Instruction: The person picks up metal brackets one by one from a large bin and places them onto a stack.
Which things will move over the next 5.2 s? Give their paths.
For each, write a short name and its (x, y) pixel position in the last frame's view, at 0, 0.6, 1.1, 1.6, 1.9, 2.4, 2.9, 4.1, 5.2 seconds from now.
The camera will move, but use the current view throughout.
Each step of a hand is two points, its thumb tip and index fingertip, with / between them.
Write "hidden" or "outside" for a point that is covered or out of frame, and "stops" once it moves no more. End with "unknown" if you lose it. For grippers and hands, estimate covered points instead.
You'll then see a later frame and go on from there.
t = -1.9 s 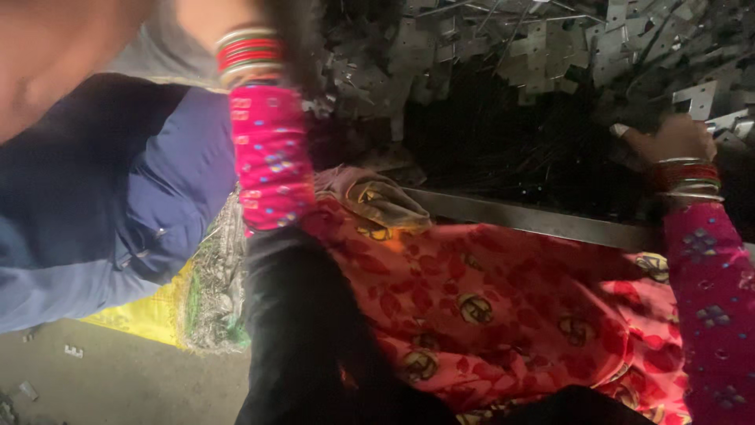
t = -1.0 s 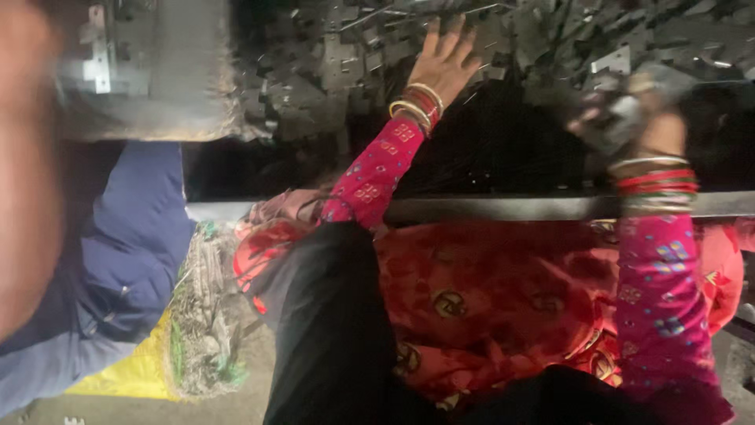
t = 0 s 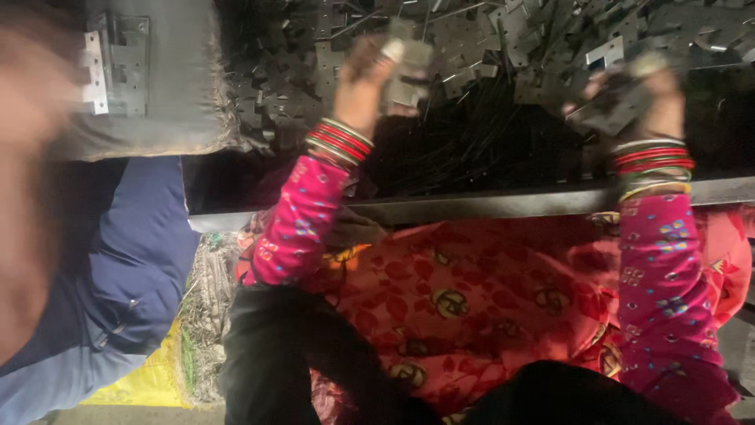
notched metal bracket: (616, 100) (348, 49) (119, 83) (119, 83) (119, 83) (119, 83) hidden hidden hidden
notched metal bracket: (405, 71) (341, 50) (93, 84) (93, 84) (93, 84) (93, 84) hidden hidden hidden
notched metal bracket: hidden hidden hidden (592, 111) (517, 146) (521, 103) (498, 129) (115, 86) (115, 86)
notched metal bracket: hidden hidden hidden hidden hidden (444, 86) (459, 99) (84, 89) (84, 89)
notched metal bracket: hidden hidden hidden hidden hidden hidden hidden (576, 106) (499, 122)
left hand: (394, 57)/(399, 44) (349, 86)/(343, 79) (209, 31)/(213, 42) (439, 85)/(438, 64) (438, 77)/(439, 66) (428, 100)/(425, 81) (460, 122)/(453, 102) (431, 83)/(425, 68) (410, 107)/(422, 98)
right hand: (642, 72)/(621, 75) (495, 118)/(525, 105) (531, 116)/(544, 92) (644, 72)/(617, 62) (508, 146)/(536, 128) (526, 112)/(525, 101) (512, 96)/(508, 120) (563, 132)/(574, 99) (515, 131)/(509, 125)

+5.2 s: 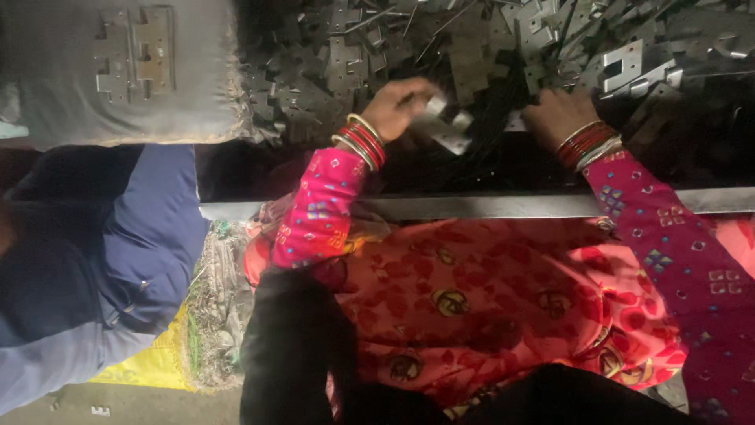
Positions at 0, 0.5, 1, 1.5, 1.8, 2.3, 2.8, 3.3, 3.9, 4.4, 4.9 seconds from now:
notched metal bracket: (521, 118) (627, 93) (483, 114) (489, 76) (346, 72) (159, 67) (159, 67) hidden hidden hidden hidden
notched metal bracket: (444, 124) (429, 79) (471, 114) (478, 75) (325, 72) (127, 68) (127, 68) hidden hidden hidden hidden
notched metal bracket: hidden hidden hidden hidden hidden (536, 109) (617, 104) (518, 127) (571, 123) (477, 109) (307, 82)
notched metal bracket: hidden hidden hidden hidden hidden hidden hidden (471, 138) (446, 106) (460, 99) (277, 79)
left hand: (432, 99)/(445, 90) (442, 87)/(442, 58) (487, 125)/(477, 103) (458, 104)/(466, 73) (253, 49)/(237, 23) (333, 57)/(329, 68) (484, 85)/(483, 72) (459, 149)/(457, 122) (439, 87)/(442, 81) (450, 116)/(455, 86) (240, 41)/(226, 34)
right hand: (537, 128)/(532, 121) (666, 65)/(648, 66) (494, 95)/(487, 87) (553, 124)/(590, 105) (557, 117)/(581, 108) (553, 120)/(559, 106) (627, 93)/(613, 87) (524, 142)/(531, 129) (582, 96)/(572, 99) (512, 86)/(541, 72) (605, 83)/(614, 63)

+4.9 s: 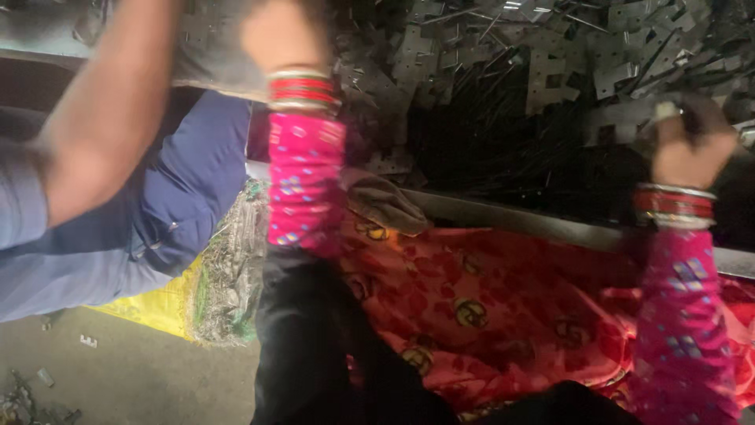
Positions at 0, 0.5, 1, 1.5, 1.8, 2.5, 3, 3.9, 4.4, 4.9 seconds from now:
notched metal bracket: (378, 65) (236, 13) hidden hidden hidden hidden hidden hidden hidden hidden
notched metal bracket: (352, 55) (200, 8) hidden hidden hidden hidden hidden hidden hidden hidden
notched metal bracket: (625, 120) outside (622, 140) (639, 124) (664, 144) (528, 53) (411, 32) (259, 6) stops
notched metal bracket: hidden hidden hidden (515, 143) (472, 76) (500, 56) hidden hidden hidden hidden
notched metal bracket: hidden hidden hidden hidden hidden hidden (575, 132) (591, 121) (709, 132) (572, 110)
notched metal bracket: hidden hidden hidden hidden hidden hidden hidden (553, 102) (498, 21) (554, 107)
left hand: (312, 11)/(299, 2) (481, 64)/(486, 41) (546, 106)/(550, 70) (503, 139)/(500, 123) (472, 46)/(481, 52) (477, 101)/(503, 49) outside (543, 87)/(529, 82) (473, 16)/(480, 10) (523, 137)/(537, 100)
right hand: (664, 127)/(678, 109) outside (588, 154)/(598, 142) (604, 135)/(620, 137) (684, 115)/(661, 116) (560, 108)/(565, 71) (612, 107)/(615, 93) (594, 138)/(601, 120) (707, 110)/(701, 106) (593, 130)/(608, 131)

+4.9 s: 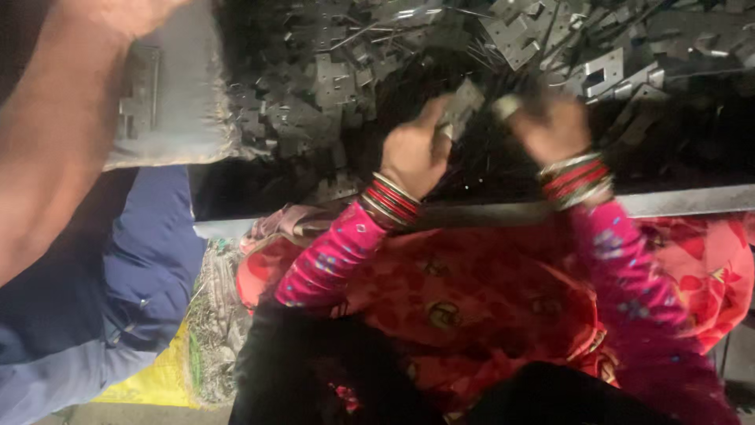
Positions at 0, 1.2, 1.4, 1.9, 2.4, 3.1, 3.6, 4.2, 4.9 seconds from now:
notched metal bracket: (467, 109) (130, 93) (130, 93) (130, 93) (130, 93) hidden hidden hidden hidden
notched metal bracket: (457, 106) (100, 92) (100, 92) (100, 92) (100, 92) hidden hidden hidden hidden
notched metal bracket: hidden hidden (633, 134) (465, 129) (532, 132) (307, 112) (136, 96) hidden hidden
notched metal bracket: hidden hidden hidden (401, 56) (460, 106) (238, 104) (99, 104) hidden hidden
notched metal bracket: hidden hidden hidden hidden hidden hidden hidden (558, 157) (485, 179)
left hand: (443, 139)/(444, 102) (342, 67)/(335, 69) (330, 82)/(329, 85) (399, 61)/(394, 45) (472, 129)/(462, 96) (285, 66)/(283, 57) (272, 42)/(269, 55) (369, 91)/(358, 69) (413, 109)/(401, 88)
right hand: (513, 112)/(529, 109) (641, 98)/(658, 78) (607, 136)/(623, 109) (448, 141)/(441, 124) (527, 112)/(507, 115) (570, 120)/(577, 83) (580, 113)/(589, 93) (637, 134)/(631, 102) (505, 183)/(498, 170)

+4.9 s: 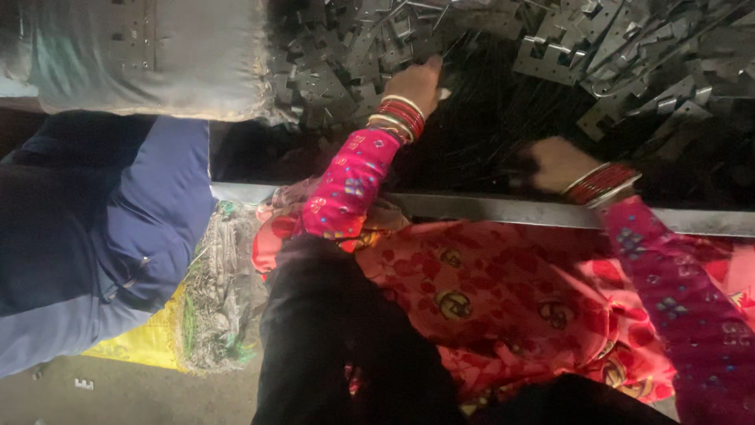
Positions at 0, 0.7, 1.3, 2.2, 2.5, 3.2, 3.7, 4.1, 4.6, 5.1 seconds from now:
notched metal bracket: (521, 163) (532, 119) (369, 81) (165, 34) (165, 34) (165, 34) hidden hidden hidden hidden
notched metal bracket: (439, 80) (518, 116) (363, 83) (141, 34) (141, 34) (141, 34) hidden hidden hidden hidden
notched metal bracket: hidden hidden hidden (571, 120) (422, 116) (527, 116) (288, 68) (158, 42) stops
notched metal bracket: hidden hidden hidden (432, 80) (398, 19) (515, 113) (281, 70) (130, 41) stops
notched metal bracket: hidden hidden hidden hidden hidden hidden hidden hidden (642, 92) (610, 85)
left hand: (443, 92)/(432, 70) (529, 141)/(522, 97) (159, 10)/(156, 18) (429, 83)/(416, 52) outside (526, 134)/(506, 87) (218, 16)/(217, 21) unknown
right hand: (525, 178)/(519, 164) (521, 127)/(526, 119) (573, 141)/(603, 122) (578, 103)/(553, 102) (432, 119)/(434, 113) (542, 93)/(524, 104) (543, 79)/(560, 57) (549, 66)/(564, 62) (628, 86)/(618, 79) (619, 74)/(621, 46)

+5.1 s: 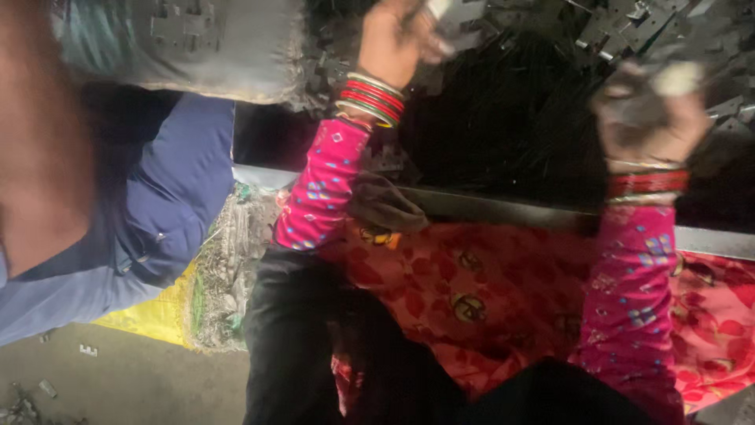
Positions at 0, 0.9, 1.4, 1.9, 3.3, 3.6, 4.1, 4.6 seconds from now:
notched metal bracket: (643, 100) (604, 109) (387, 71) (201, 39) hidden hidden hidden hidden
notched metal bracket: (454, 24) (464, 40) (300, 39) (167, 39) hidden hidden hidden hidden
notched metal bracket: hidden hidden hidden hidden (540, 89) (597, 108) (391, 68) (204, 32)
notched metal bracket: hidden hidden hidden hidden hidden (489, 16) (315, 26) (170, 35)
left hand: (438, 14)/(442, 6) (453, 32)/(458, 26) (348, 31)/(342, 29) (365, 18)/(353, 27) unknown
right hand: (654, 89)/(657, 62) (637, 70)/(610, 66) (560, 81)/(596, 57) (632, 60)/(673, 60) (554, 70)/(561, 73) (631, 61)/(609, 56) (555, 90)/(579, 87) (590, 91)/(630, 59)

